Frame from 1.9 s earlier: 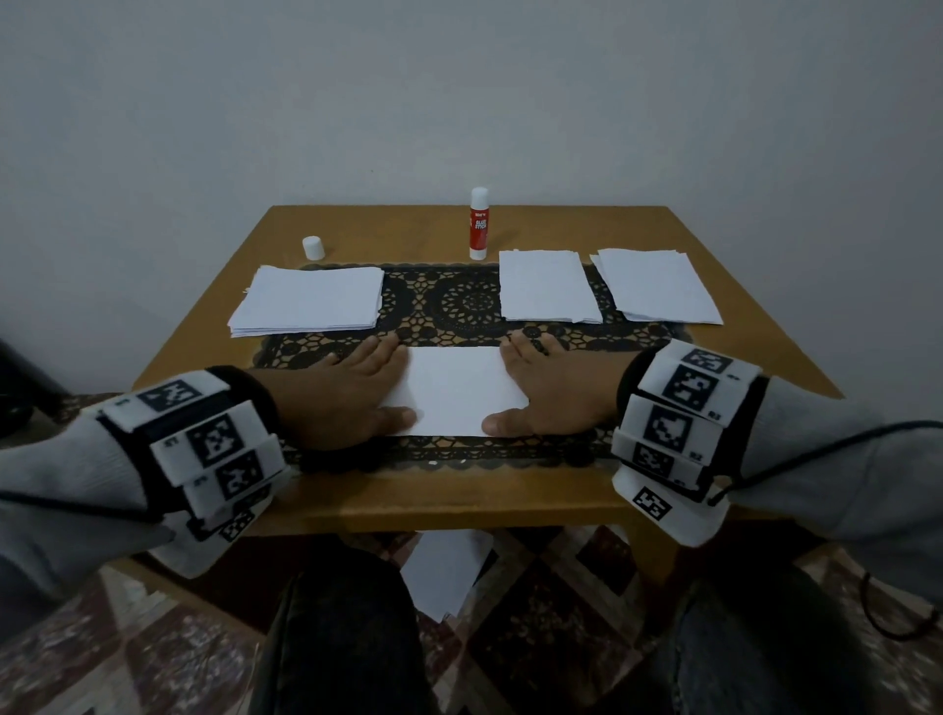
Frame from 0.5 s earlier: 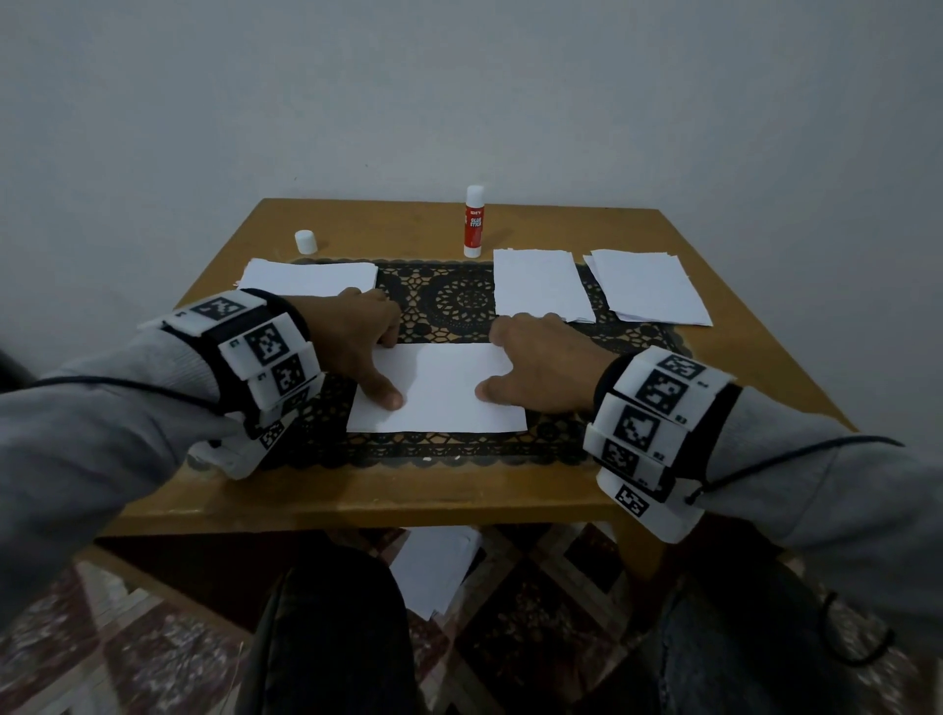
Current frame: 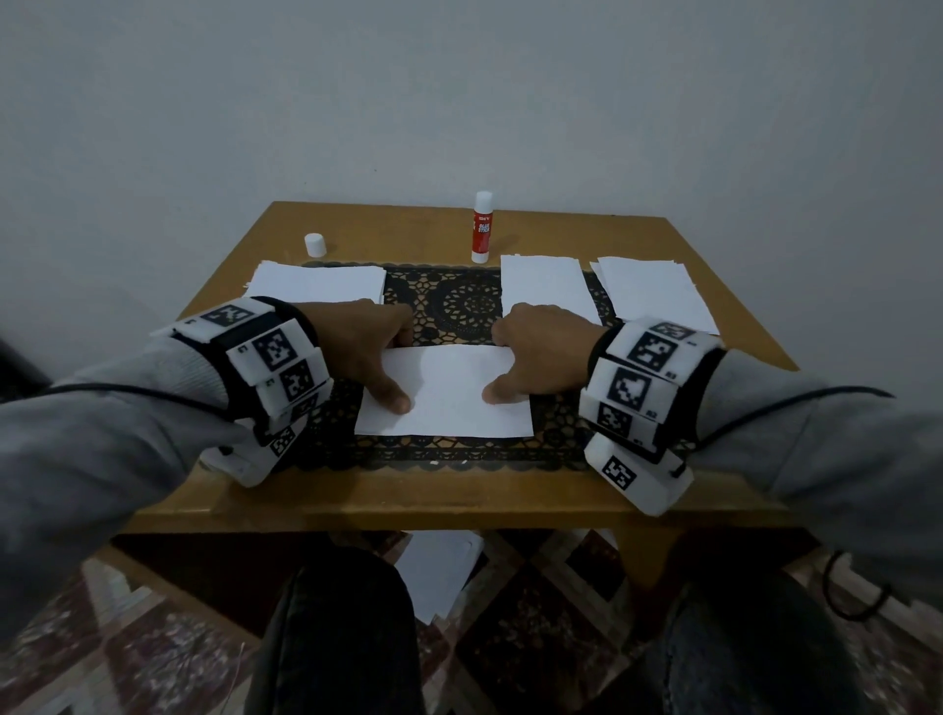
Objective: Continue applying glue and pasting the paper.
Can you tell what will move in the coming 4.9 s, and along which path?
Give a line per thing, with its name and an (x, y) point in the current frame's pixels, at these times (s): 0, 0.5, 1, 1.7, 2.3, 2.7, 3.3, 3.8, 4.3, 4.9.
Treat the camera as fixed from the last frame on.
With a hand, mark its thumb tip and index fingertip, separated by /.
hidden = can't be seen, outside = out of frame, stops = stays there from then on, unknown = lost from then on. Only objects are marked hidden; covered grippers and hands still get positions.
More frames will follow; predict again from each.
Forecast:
glued white paper sheet: (445, 391) (399, 332) (300, 279) (298, 297) (328, 285) stops
white paper sheet with ragged edge: (547, 283) (547, 283) (547, 283) (547, 283) (547, 283) (547, 283) (563, 289) (564, 287) (566, 286) (557, 277)
left hand: (412, 409)/(404, 349) (363, 283)/(357, 279) (265, 281)/(255, 254) (266, 330)/(277, 293) (356, 293)/(364, 271) (528, 305)/(533, 279) (532, 308)/(531, 300) (524, 295)/(520, 302) (534, 299)/(521, 302) (512, 280)/(516, 274)
right hand: (480, 396)/(510, 362) (474, 324)/(495, 318) (385, 283)/(386, 282) (375, 304)/(388, 307) (561, 270)/(556, 282) (586, 270)/(585, 286) (597, 279)/(587, 295) (599, 277)/(588, 290) (605, 277)/(610, 286) (605, 282)/(612, 293)

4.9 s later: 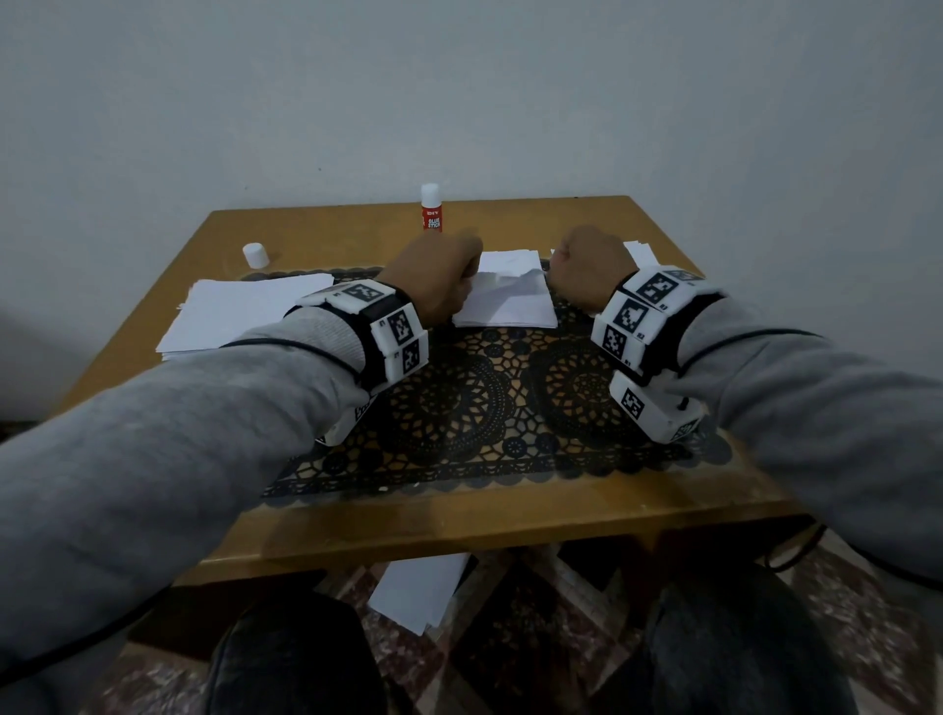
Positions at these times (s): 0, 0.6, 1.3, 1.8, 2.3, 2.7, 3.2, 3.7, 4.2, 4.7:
white paper sheet with ragged edge: (505, 273) (506, 272) (425, 382) (430, 393) (444, 397) (442, 397) (438, 388) (439, 386) (441, 386) (444, 394)
red and white glue stick: (432, 215) (432, 215) (432, 215) (432, 215) (432, 215) (436, 217) (410, 281) (375, 329) (420, 322) (498, 324)
left hand: (465, 277)/(467, 271) (458, 271)/(470, 274) (370, 359)/(373, 339) (381, 355)/(400, 331) (422, 408)/(433, 385) (421, 406)/(435, 379) (415, 453)/(439, 397) (459, 467)/(451, 383) (459, 475)/(453, 385) (417, 410)/(470, 364)
right hand: (565, 271)/(572, 282) (529, 312)/(558, 292) (529, 311)/(554, 297) (547, 288)/(559, 293) (422, 234)/(453, 215) (425, 231)/(437, 223) (412, 278)/(439, 289) (360, 321)/(377, 322) (402, 326)/(421, 325) (474, 307)/(501, 308)

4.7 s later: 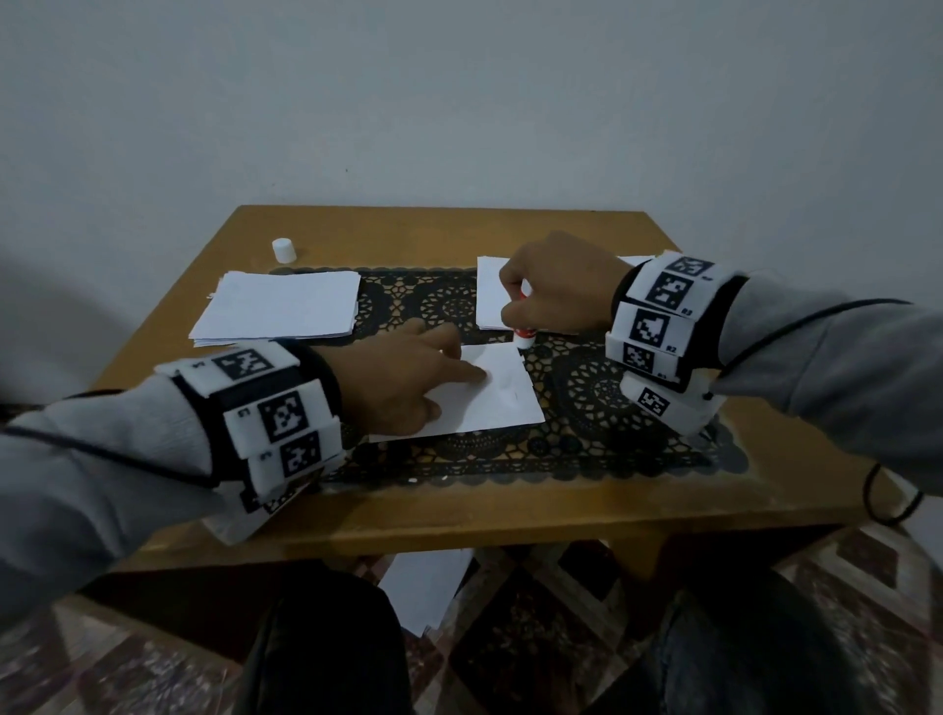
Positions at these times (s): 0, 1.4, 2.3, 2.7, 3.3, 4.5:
white paper sheet with ragged edge: (469, 392) (458, 391) (463, 374) (444, 406) (435, 398) (434, 405)
red and white glue stick: (525, 327) (556, 372) (557, 339) (547, 336) (495, 336) (475, 361)
left hand: (444, 406)/(495, 365) (456, 423)/(493, 357) (462, 386)/(444, 354) (419, 389)/(479, 389) (434, 413)/(429, 360) (440, 415)/(450, 356)
right hand: (502, 310)/(529, 312) (532, 347)/(550, 363) (532, 319)/(554, 330) (529, 309)/(551, 322) (477, 307)/(494, 312) (450, 337)/(476, 347)

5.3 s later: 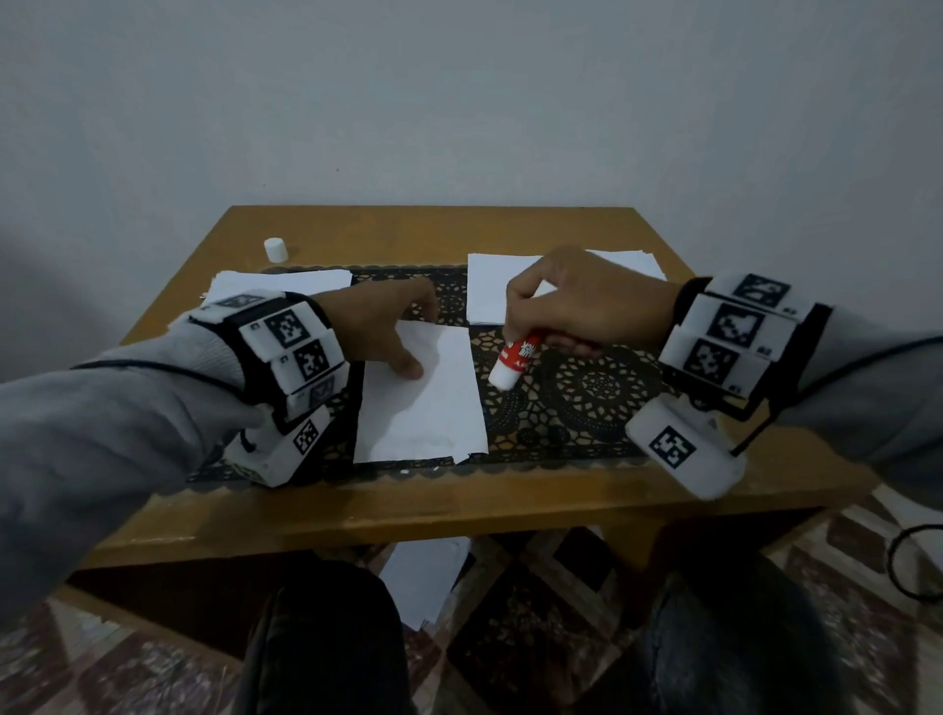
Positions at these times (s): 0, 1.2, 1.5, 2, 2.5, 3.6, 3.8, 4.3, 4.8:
white paper sheet with ragged edge: (420, 392) (434, 375) (437, 379) (437, 378) (441, 376) (434, 370) (435, 371) (445, 373) (444, 375)
white paper sheet: (634, 262) (634, 262) (634, 262) (634, 262) (634, 262) (634, 262) (634, 262) (588, 271) (581, 275)
red and white glue stick: (517, 355) (493, 320) (479, 322) (490, 376) (506, 235) (439, 225) stops
left hand: (423, 374)/(433, 322) (408, 381)/(434, 337) (408, 375)/(462, 347) (407, 378)/(458, 349) stops
right hand: (503, 327)/(525, 347) (478, 295)/(491, 301) (465, 295)/(475, 297) (464, 355)/(490, 364) (514, 248)/(515, 251) (445, 240)/(463, 207) (504, 251)/(504, 230) (598, 317)/(592, 296) (594, 295)/(606, 306)

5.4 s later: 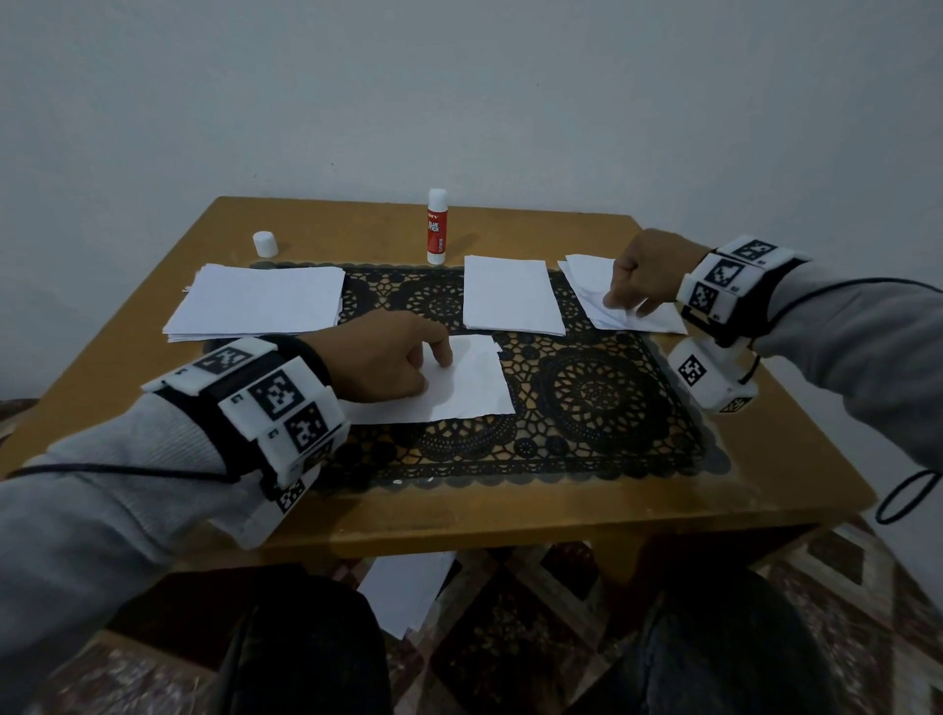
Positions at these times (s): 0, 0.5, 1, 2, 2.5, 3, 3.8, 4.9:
white paper sheet: (611, 295) (616, 293) (626, 281) (647, 230) (734, 184) (779, 242) (773, 230) (484, 265)
left hand: (423, 378)/(453, 361) (426, 377)/(454, 361) (427, 376)/(453, 361) (426, 365)/(452, 354) (566, 259)/(578, 221) (589, 284)/(608, 237) (635, 344)/(626, 319) (359, 255)/(360, 259)
right hand: (606, 303)/(622, 305) (602, 290)/(627, 299) (633, 263)/(645, 261) (677, 178)/(674, 177) (700, 140)/(697, 139) (667, 230)/(661, 228) (702, 204)/(697, 201) (519, 275)/(533, 275)

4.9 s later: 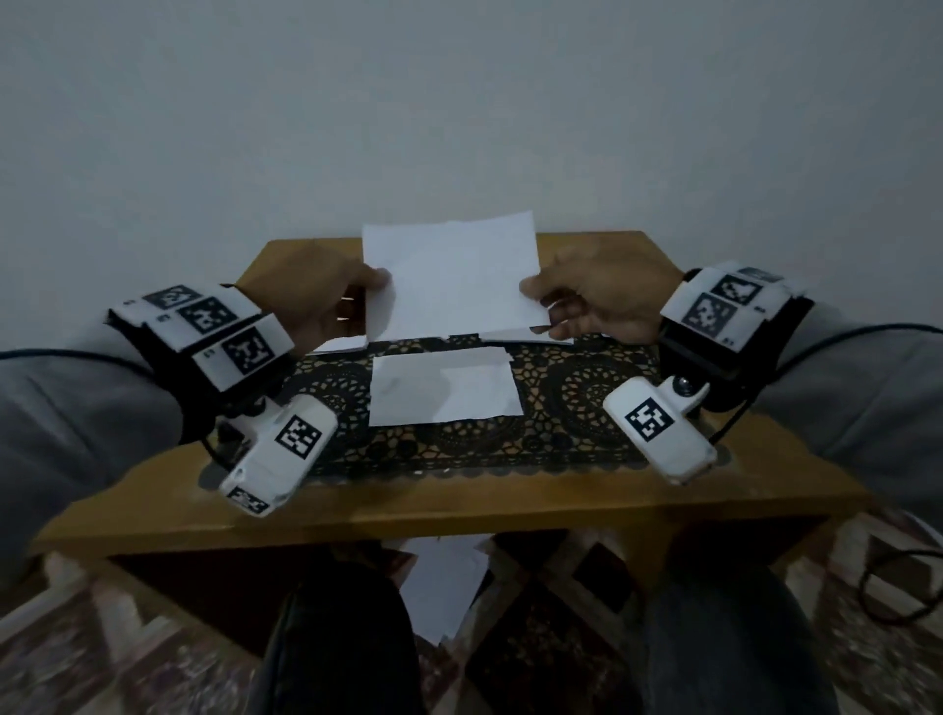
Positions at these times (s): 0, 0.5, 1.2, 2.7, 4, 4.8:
white paper sheet: (451, 277) (450, 377) (445, 361) (438, 376) (441, 382) (464, 381)
left hand: (383, 281)/(385, 284) (387, 354)/(359, 382) (377, 362)/(363, 382) (382, 364)/(358, 385) (411, 410)/(418, 357) (445, 408)/(455, 361)
right hand: (518, 290)/(530, 289) (511, 356)/(525, 366) (501, 338)/(499, 343) (504, 377)/(520, 380) (428, 426)/(463, 357) (480, 414)/(492, 355)

